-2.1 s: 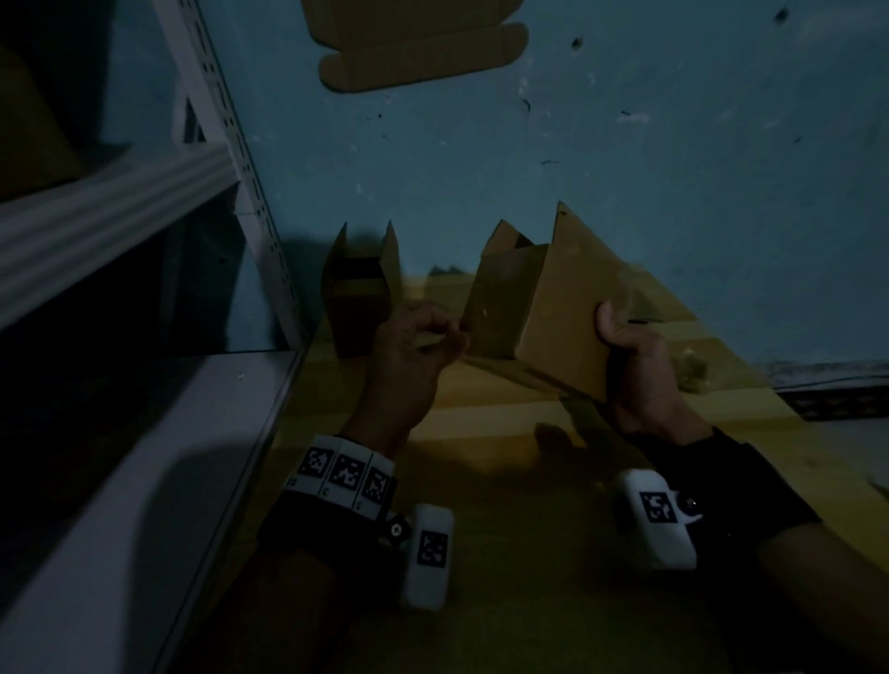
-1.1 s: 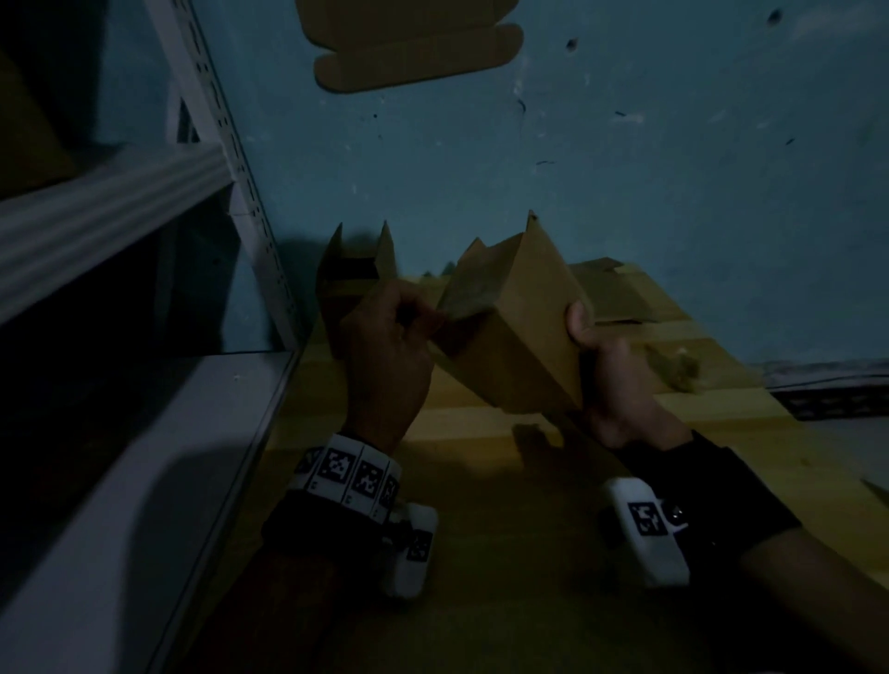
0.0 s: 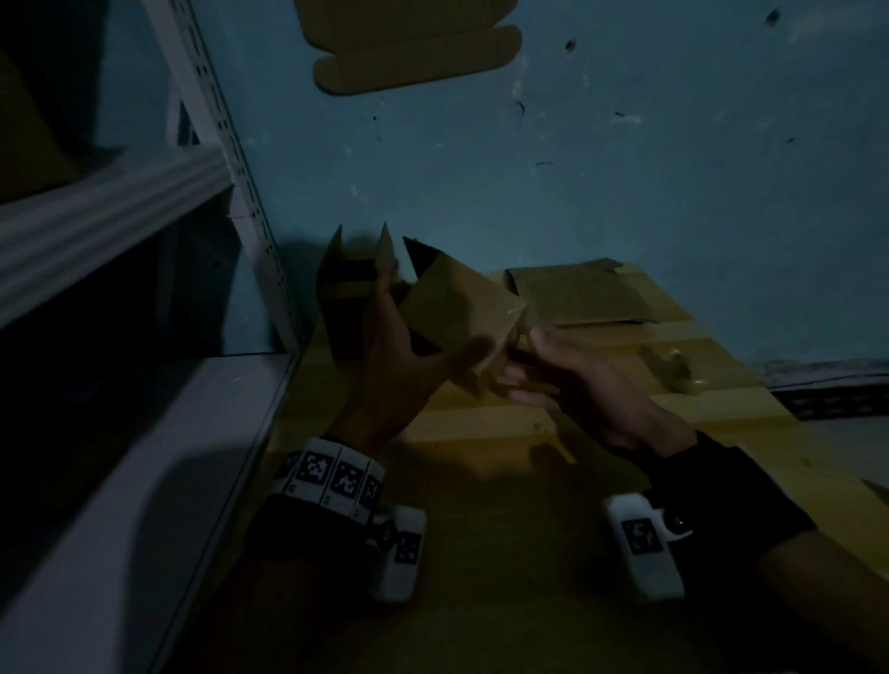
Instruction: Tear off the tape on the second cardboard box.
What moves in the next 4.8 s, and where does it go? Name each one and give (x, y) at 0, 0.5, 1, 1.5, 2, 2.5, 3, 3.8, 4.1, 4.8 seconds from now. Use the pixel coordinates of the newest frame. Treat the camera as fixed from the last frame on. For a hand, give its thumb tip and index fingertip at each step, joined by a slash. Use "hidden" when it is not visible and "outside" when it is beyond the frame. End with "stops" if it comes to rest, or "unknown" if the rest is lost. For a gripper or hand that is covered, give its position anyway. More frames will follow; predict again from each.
brown cardboard box: (458, 313) (460, 338) (452, 340) (451, 344) (457, 341) (456, 342) (464, 346) (462, 353) (462, 360) (470, 363)
clear tape strip: (503, 341) (511, 340) (501, 335) (507, 337) (505, 350) (500, 344) (508, 348) (512, 348) (515, 340) (547, 342)
left hand: (498, 349)/(398, 260) (475, 326)/(441, 301) (468, 326)/(444, 309) (480, 325)/(453, 312) (471, 327)/(451, 312) (460, 326)/(451, 315) (470, 329)/(457, 315) (471, 342)/(458, 321) (469, 350)/(455, 329) (494, 365)/(471, 323)
right hand: (526, 341)/(502, 333) (525, 349)/(520, 304) (514, 357)/(539, 368) (502, 359)/(531, 375) (525, 352)/(534, 380) (547, 316)/(528, 370) (531, 334)/(537, 360) (563, 320)/(559, 353) (576, 306)/(543, 343) (557, 324)/(560, 333)

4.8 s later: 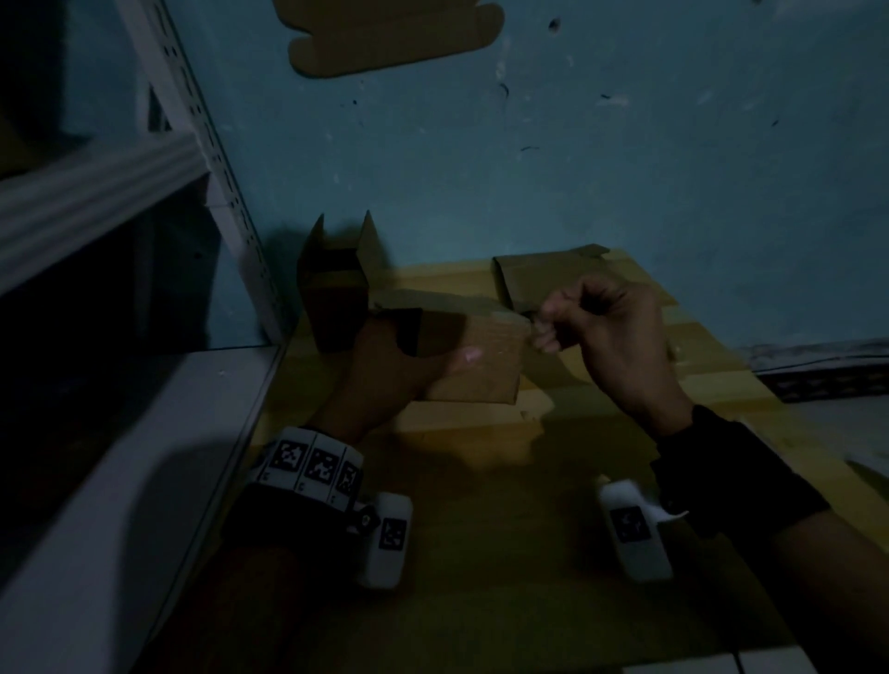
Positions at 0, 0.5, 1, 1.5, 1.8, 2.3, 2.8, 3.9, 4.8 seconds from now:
brown cardboard box: (453, 350) (447, 341) (433, 341) (432, 332) (438, 317) (441, 313) (445, 310) (457, 291) (446, 265)
clear tape strip: (531, 328) (529, 324) (529, 290) (567, 311) (611, 303) hidden hidden hidden hidden
left hand: (477, 352)/(454, 310) (484, 361)/(455, 316) (472, 382)/(450, 331) (463, 379)/(431, 316) (475, 391)/(427, 311) (466, 388)/(441, 319) (469, 392)/(445, 327) (482, 386)/(451, 305) (444, 324)/(430, 298)
right hand: (540, 309)/(543, 319) (552, 294)/(555, 302) (570, 265)/(564, 278) (595, 281)/(578, 289) (610, 291)/(630, 310) (644, 302)/(669, 351) (650, 353)/(667, 333) (509, 350)/(496, 307) (524, 337)/(522, 269)

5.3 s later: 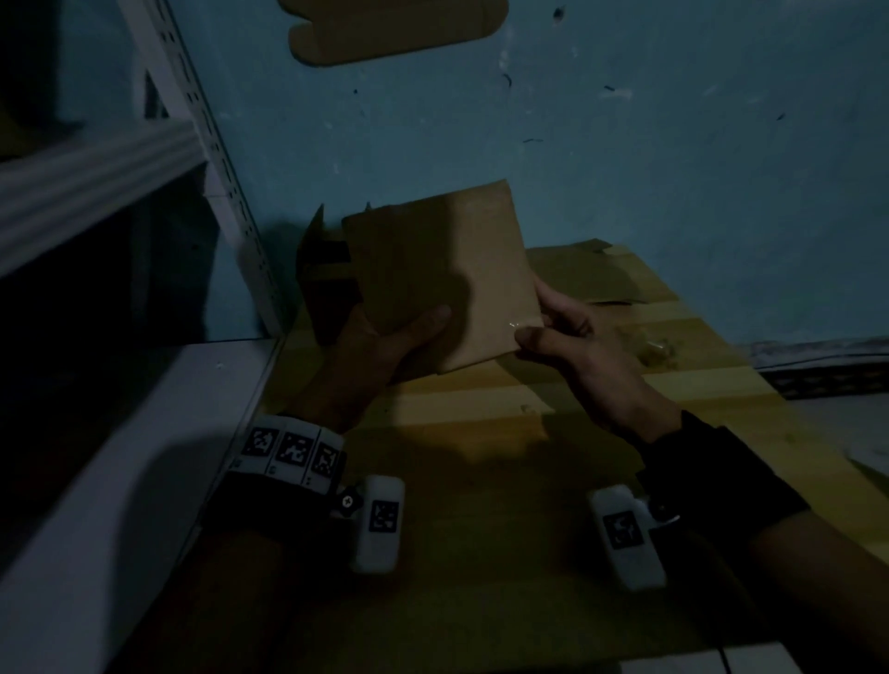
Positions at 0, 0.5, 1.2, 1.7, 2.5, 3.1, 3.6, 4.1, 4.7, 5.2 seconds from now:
brown cardboard box: (444, 281) (451, 286) (459, 294) (454, 294) (451, 300) (431, 289) (435, 284) (438, 274) (439, 261) (450, 271)
clear tape strip: (522, 327) (526, 330) (538, 352) (529, 349) (535, 351) (530, 335) (542, 332) (558, 326) (565, 312) (570, 319)
left hand: (441, 318)/(437, 279) (455, 325)/(442, 283) (467, 330)/(454, 287) (466, 326)/(441, 287) (448, 322)/(431, 299) (426, 307)/(422, 291) (421, 310)/(416, 281) (427, 295)/(424, 282) (410, 298)/(409, 270) (425, 305)/(420, 289)
right hand: (520, 333)/(516, 270) (518, 327)/(509, 267) (520, 351)/(518, 271) (502, 344)/(500, 288) (533, 356)/(504, 298) (545, 331)/(541, 339) (557, 322)/(557, 333) (575, 327)/(582, 341) (606, 305)/(616, 319) (595, 313)/(605, 311)

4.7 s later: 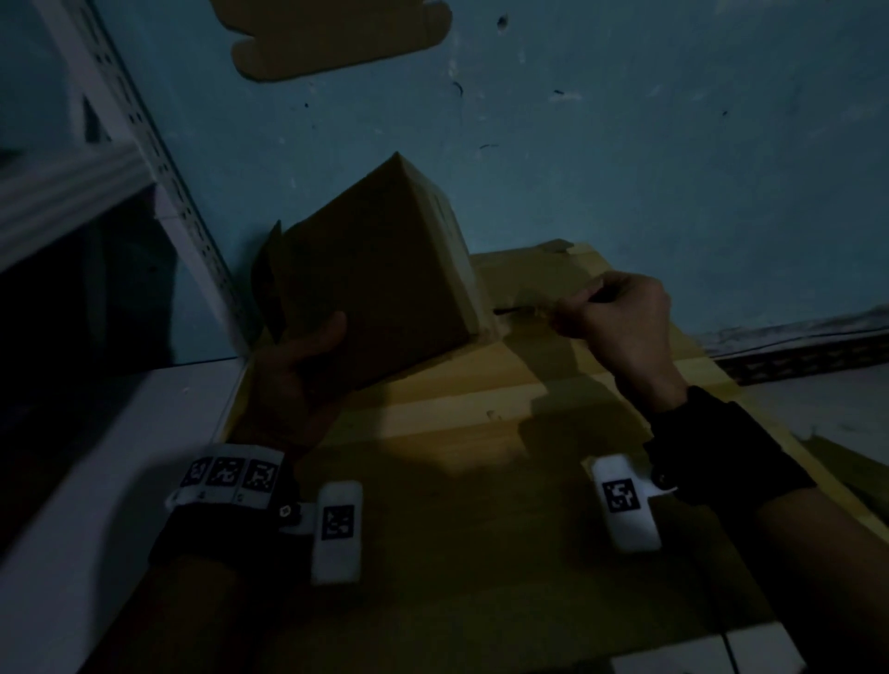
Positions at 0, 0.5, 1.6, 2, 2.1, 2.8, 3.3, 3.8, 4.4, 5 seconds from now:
brown cardboard box: (385, 275) (398, 284) (387, 273) (397, 264) (404, 267) (359, 264) (375, 266) (386, 279) (441, 307) (432, 333)
clear tape strip: (521, 317) (528, 322) (495, 314) (503, 325) (516, 331) (597, 282) hidden hidden hidden hidden
left hand: (349, 317)/(361, 284) (366, 322)/(375, 302) (337, 298)/(351, 294) (342, 309)/(378, 307) (352, 307)/(377, 292) (321, 302)/(366, 292) (331, 294)/(348, 280) (348, 299)/(355, 278) (359, 299)/(412, 293) (396, 329)/(405, 314)
right hand: (560, 307)/(569, 321) (552, 316)/(560, 313) (508, 321)/(498, 301) (505, 326)/(489, 334) (515, 333)/(502, 330) (603, 286)/(611, 277) (591, 358)/(592, 351) (560, 376)/(581, 362) (492, 367)/(494, 262) (484, 347)/(487, 297)

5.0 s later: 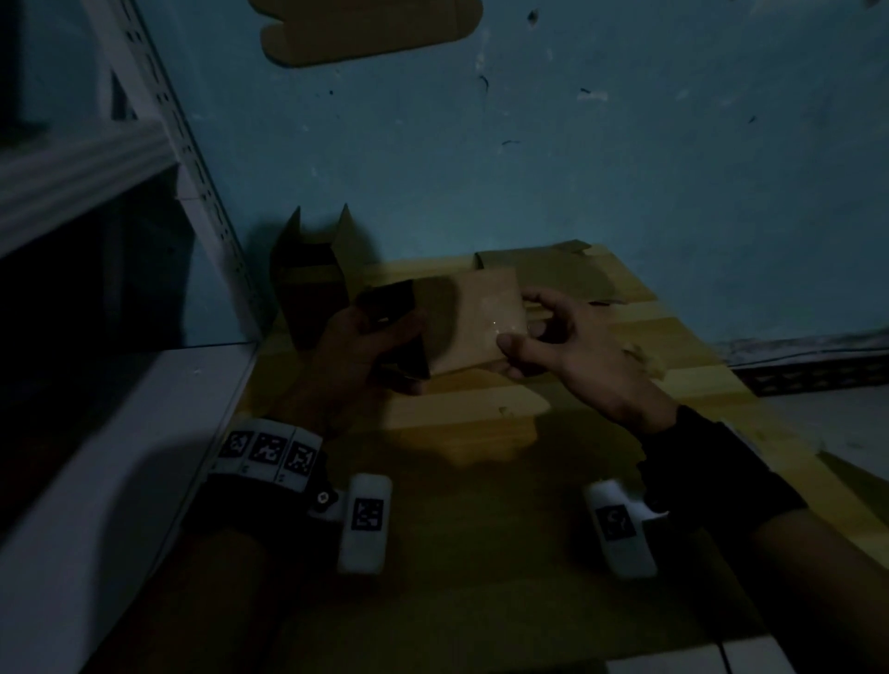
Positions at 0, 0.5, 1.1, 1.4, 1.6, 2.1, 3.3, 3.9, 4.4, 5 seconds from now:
brown cardboard box: (451, 325) (457, 333) (455, 336) (453, 336) (452, 337) (452, 336) (452, 328) (441, 325) (452, 331) (462, 340)
left hand: (417, 319)/(425, 305) (423, 330)/(427, 325) (423, 333)/(427, 329) (420, 333)/(423, 333) (419, 331)/(421, 332) (420, 332)/(424, 332) (418, 323)/(426, 318) (409, 319)/(420, 319) (419, 327)/(424, 327) (426, 334)/(432, 330)
right hand: (502, 342)/(507, 292) (481, 363)/(499, 295) (483, 369)/(492, 300) (485, 365)/(486, 321) (483, 363)/(484, 324) (485, 362)/(485, 324) (495, 334)/(507, 345) (514, 310)/(516, 325) (484, 348)/(505, 259) (497, 354)/(499, 288)

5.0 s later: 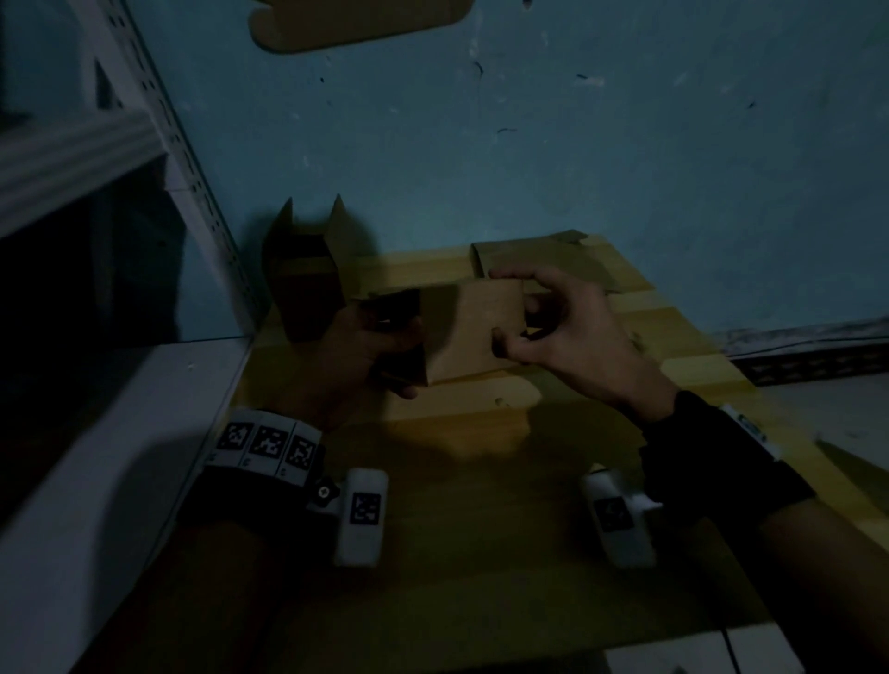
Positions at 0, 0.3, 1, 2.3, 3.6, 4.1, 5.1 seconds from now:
brown cardboard box: (456, 331) (455, 330) (457, 329) (448, 330) (450, 327) (444, 325) (434, 321)
left hand: (419, 325)/(425, 320) (422, 326)/(428, 317) (424, 326)/(433, 320) (413, 319)/(418, 318) (416, 316)/(420, 323) (410, 318)/(418, 321) (395, 309)/(409, 305)
right hand: (492, 344)/(492, 277) (500, 340)/(494, 279) (487, 323)/(494, 275) (498, 320)/(489, 280) (508, 338)/(500, 275) (481, 327)/(494, 261) (489, 310)/(492, 263)

